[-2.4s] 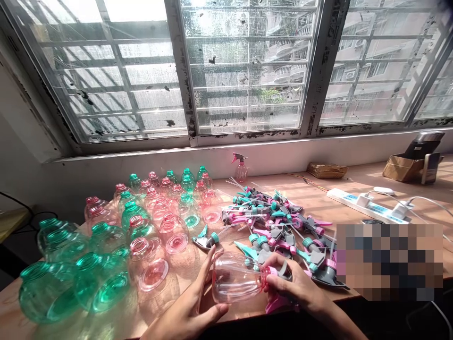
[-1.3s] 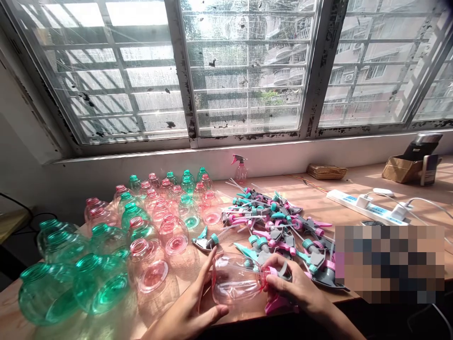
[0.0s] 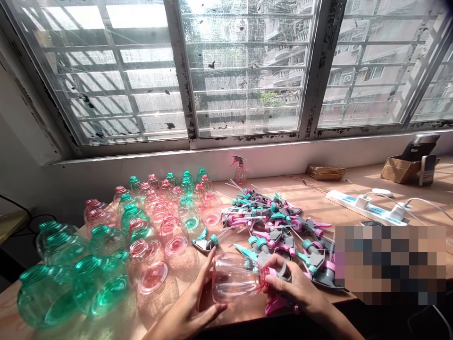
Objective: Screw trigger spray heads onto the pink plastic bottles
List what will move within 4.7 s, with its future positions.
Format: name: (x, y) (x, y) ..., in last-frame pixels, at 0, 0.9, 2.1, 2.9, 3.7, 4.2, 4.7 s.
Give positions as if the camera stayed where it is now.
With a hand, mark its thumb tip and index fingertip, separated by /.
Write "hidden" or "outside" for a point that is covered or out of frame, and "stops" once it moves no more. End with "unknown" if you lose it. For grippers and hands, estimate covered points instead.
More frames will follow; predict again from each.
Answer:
left hand: (223, 303)/(214, 250) (224, 308)/(217, 253) (223, 310)/(217, 254) (222, 315)/(215, 255) (223, 308)/(215, 252) (223, 310)/(215, 255) unknown

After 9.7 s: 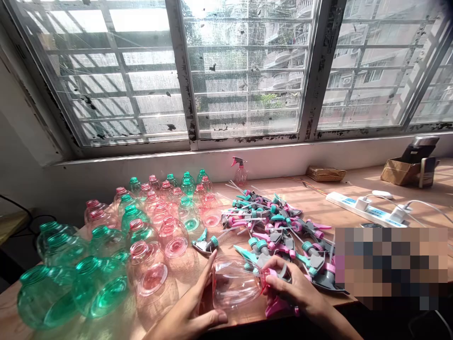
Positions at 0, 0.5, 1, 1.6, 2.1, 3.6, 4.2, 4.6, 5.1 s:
left hand: (221, 317)/(215, 256) (226, 316)/(221, 257) (221, 306)/(214, 254) (222, 308)/(213, 253) (223, 306)/(214, 251) (220, 313)/(214, 254) stops

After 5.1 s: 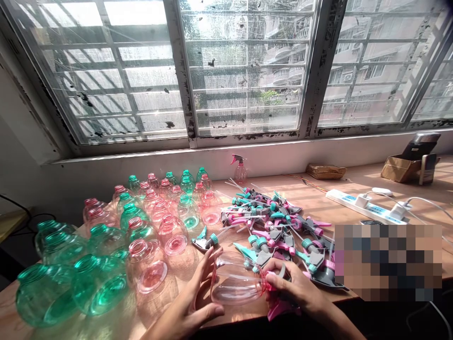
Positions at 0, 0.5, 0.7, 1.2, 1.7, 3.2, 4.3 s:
right hand: (265, 275)/(265, 280) (267, 269)/(271, 285) (268, 268)/(270, 284) (267, 272)/(270, 282) (267, 271)/(271, 283) (266, 274)/(272, 302) (265, 299)/(266, 284)

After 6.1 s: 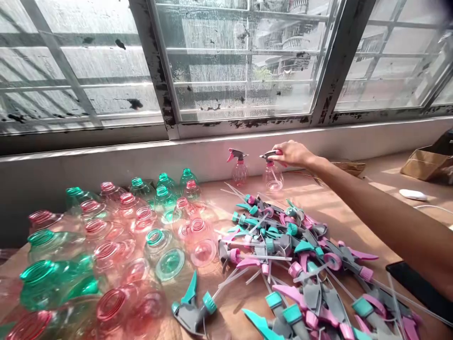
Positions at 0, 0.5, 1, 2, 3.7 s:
clear pink plastic bottle: (273, 177) (256, 172) (260, 175) stops
pink and grey trigger spray head: (273, 156) (262, 154) (266, 159) stops
clear pink plastic bottle: (130, 316) (130, 316) (130, 316) (192, 296) (206, 298)
right hand: (269, 158)/(275, 159) (260, 156)/(262, 155) (263, 165)/(275, 145) outside unknown

